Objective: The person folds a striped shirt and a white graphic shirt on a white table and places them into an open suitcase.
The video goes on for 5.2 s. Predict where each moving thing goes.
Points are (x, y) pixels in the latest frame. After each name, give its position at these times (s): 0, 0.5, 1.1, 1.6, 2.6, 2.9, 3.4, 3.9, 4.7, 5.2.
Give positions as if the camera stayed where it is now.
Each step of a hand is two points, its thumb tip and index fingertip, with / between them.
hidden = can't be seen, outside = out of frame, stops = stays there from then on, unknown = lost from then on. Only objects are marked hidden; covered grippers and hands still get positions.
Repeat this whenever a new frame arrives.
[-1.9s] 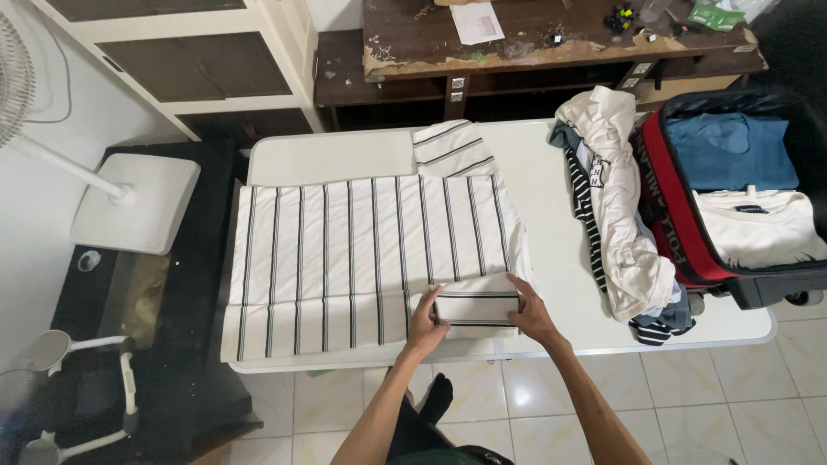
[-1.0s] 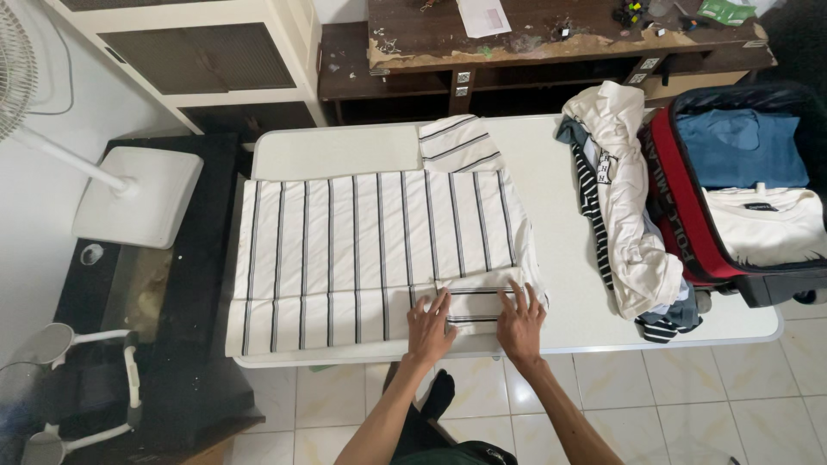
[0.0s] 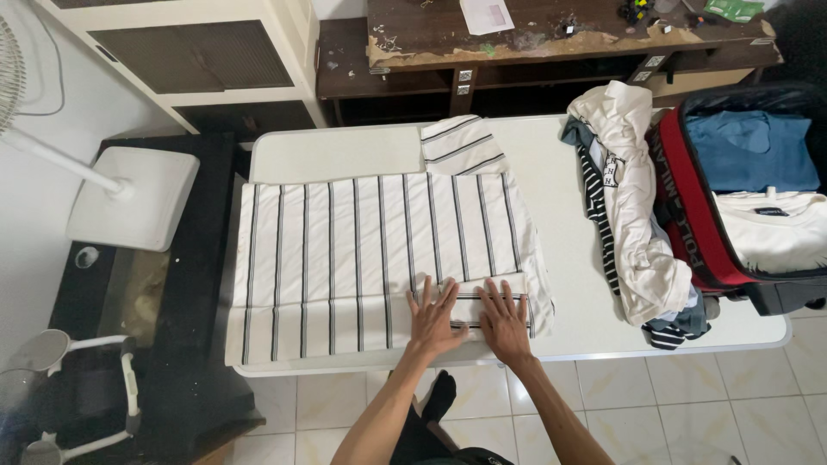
white shirt with dark stripes: (392, 264) (398, 264) (430, 266) (420, 275) (420, 288) (425, 277) (419, 275) (425, 287) stops
left hand: (465, 331)/(455, 286) (331, 326)/(307, 305) (335, 333)/(310, 314) (330, 341)/(302, 322) (400, 304)/(384, 276) (354, 282)/(341, 257) (351, 256)/(339, 233) (293, 252)/(274, 238) (288, 213)/(273, 217) (283, 212)/(272, 204)
right hand: (483, 314)/(481, 288) (486, 317)/(504, 284) (521, 325)/(542, 290) (533, 325)/(544, 298) (436, 293)/(440, 269) (465, 277)/(461, 249) (464, 239)/(467, 214) (530, 219)/(537, 208) (540, 195)/(543, 199) (545, 185)/(536, 192)

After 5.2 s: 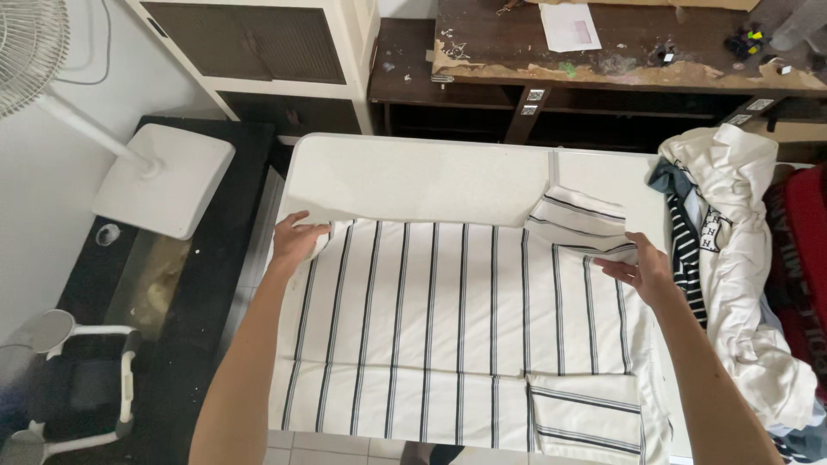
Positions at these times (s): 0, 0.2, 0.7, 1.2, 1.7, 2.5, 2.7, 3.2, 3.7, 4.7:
white shirt with dark stripes: (468, 329) (466, 327) (465, 345) (464, 348) (462, 348) (464, 347) (465, 350) (462, 346) (466, 353) (467, 355)
left hand: (322, 229)/(311, 218) (312, 233)/(310, 228) (285, 286)/(285, 276) (304, 316)/(290, 304) (302, 310)/(289, 301) (313, 308)/(294, 302) (311, 305)/(287, 306) (306, 309)/(282, 299) (294, 300)/(292, 285) (306, 298)/(305, 279)
right hand: (634, 238)/(619, 242) (627, 242)/(617, 245) (676, 297)/(655, 301) (630, 317)/(627, 311) (664, 365)/(650, 354) (614, 328)/(639, 321) (615, 327)/(648, 327) (632, 322)/(643, 323) (648, 338)/(642, 320) (642, 309)/(654, 293)

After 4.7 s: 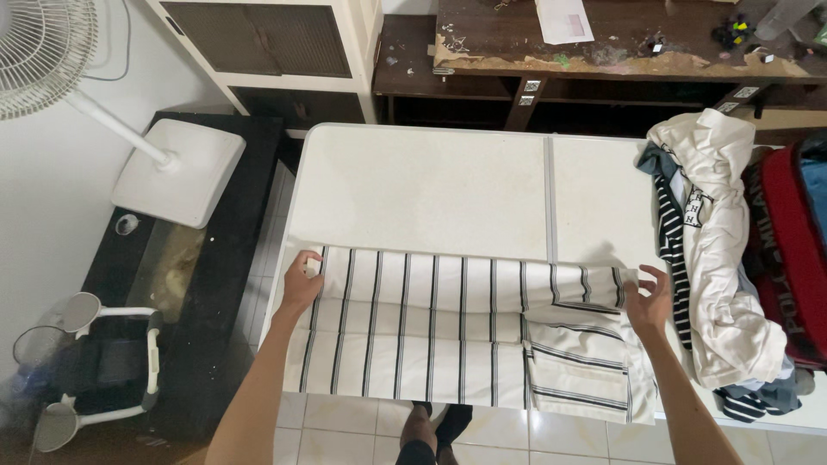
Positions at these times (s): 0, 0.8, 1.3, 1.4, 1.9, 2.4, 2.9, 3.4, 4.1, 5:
white shirt with dark stripes: (467, 329) (466, 326) (464, 325) (463, 323) (463, 325) (462, 328) (465, 328) (463, 326) (467, 328) (428, 316)
left hand: (318, 275)/(317, 257) (312, 283)/(312, 245) (308, 283)/(307, 246) (315, 280)/(308, 251) (401, 293)/(401, 259) (348, 288)/(339, 256) (353, 288)/(341, 253) (376, 295)/(360, 258) (389, 308)/(375, 279) (427, 355)/(430, 343)
right hand: (628, 283)/(638, 269) (630, 280)/(632, 259) (613, 285)/(626, 260) (604, 284)/(619, 263) (451, 297)/(452, 267) (566, 291)/(578, 261) (587, 291)/(606, 267) (528, 297)/(537, 265) (568, 298)/(583, 270) (559, 351)/(561, 332)

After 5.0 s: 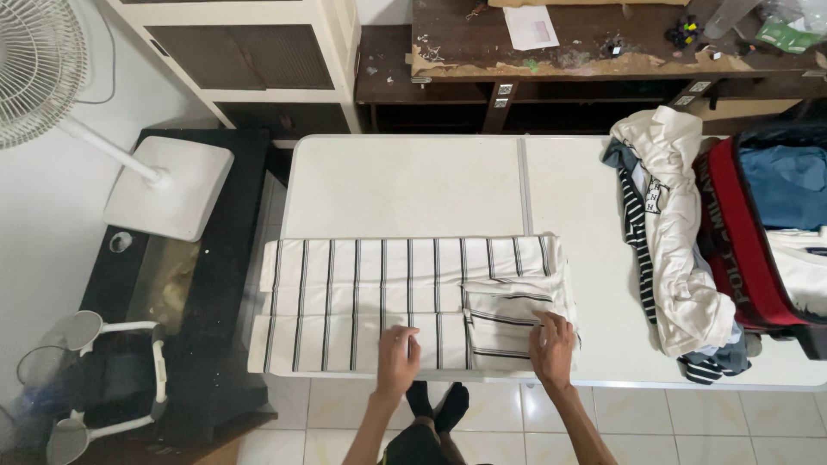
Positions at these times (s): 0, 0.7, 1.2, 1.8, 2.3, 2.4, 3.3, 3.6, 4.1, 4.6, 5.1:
left hand: (414, 342)/(416, 330) (460, 374)/(462, 351) (469, 395)/(460, 358) (458, 380)/(457, 361) (482, 320)/(477, 323) (483, 315)/(481, 323) (282, 281)/(288, 284) (282, 267)/(284, 277) (270, 269)/(264, 276) (248, 268)/(250, 270) (255, 271)/(239, 271)
right hand: (535, 329)/(536, 311) (531, 348)/(534, 326) (532, 338)/(530, 327) (544, 340)/(544, 331) (538, 360)/(537, 352) (535, 362)/(534, 354) (554, 264)/(563, 270) (553, 261)/(554, 267) (548, 250)/(571, 243) (557, 238)/(553, 236) (559, 239)/(564, 235)

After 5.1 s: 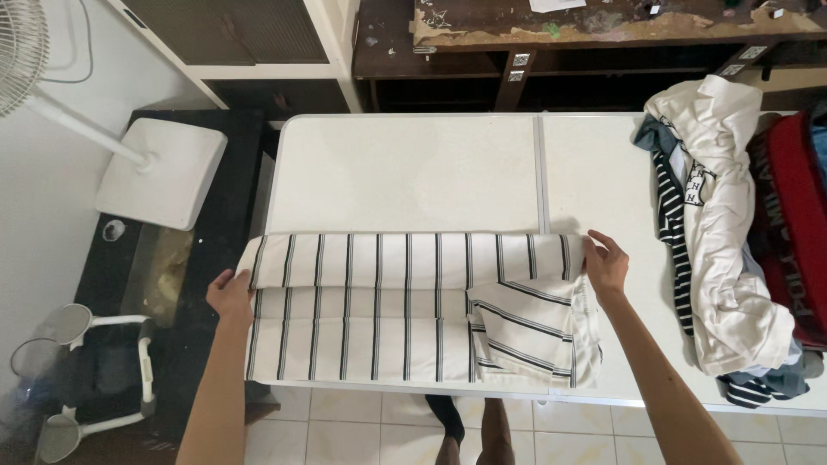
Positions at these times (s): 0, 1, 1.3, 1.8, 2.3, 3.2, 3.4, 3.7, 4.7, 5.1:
white shirt with dark stripes: (416, 306) (410, 310) (414, 310) (412, 308) (412, 309) (417, 322) (420, 325) (415, 320) (405, 311) (404, 304)
left hand: (248, 273)/(231, 271) (255, 273)/(239, 270) (396, 268)/(391, 240) (329, 267)/(306, 242) (374, 295)/(369, 282) (513, 367)/(507, 342) (507, 361)/(509, 346) (487, 353)/(495, 338) (476, 272)/(462, 256) (466, 271)/(475, 243)
right hand: (584, 240)/(589, 235) (563, 282)/(569, 274) (452, 283)/(456, 253) (542, 271)/(559, 239) (547, 293)/(553, 274) (526, 362)/(521, 348) (532, 368)/(530, 352) (553, 372)/(555, 360) (547, 264)/(553, 244) (557, 272)/(548, 254)

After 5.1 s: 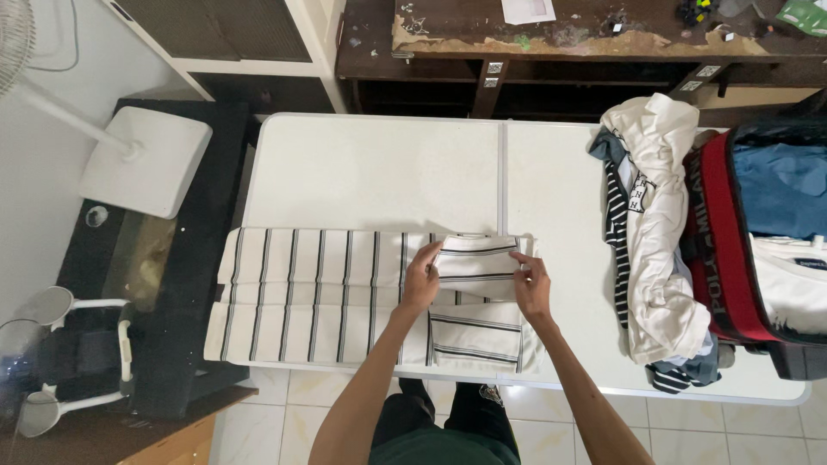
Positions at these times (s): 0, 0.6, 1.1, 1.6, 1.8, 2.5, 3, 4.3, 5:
white shirt with dark stripes: (375, 297) (381, 301) (381, 302) (383, 301) (416, 302) (448, 300) stops
left hand: (434, 268)/(442, 243) (438, 277)/(452, 256) (433, 283)/(441, 263) (432, 316)/(432, 287) (385, 320)/(375, 293) (305, 314)/(291, 295) (303, 301)/(286, 303) (290, 300)/(300, 266) (289, 299)/(298, 266)
right hand: (518, 273)/(510, 256) (518, 281)/(515, 250) (517, 291)/(520, 268) (456, 316)/(464, 288) (489, 316)/(499, 286) (522, 320)/(534, 293) stops

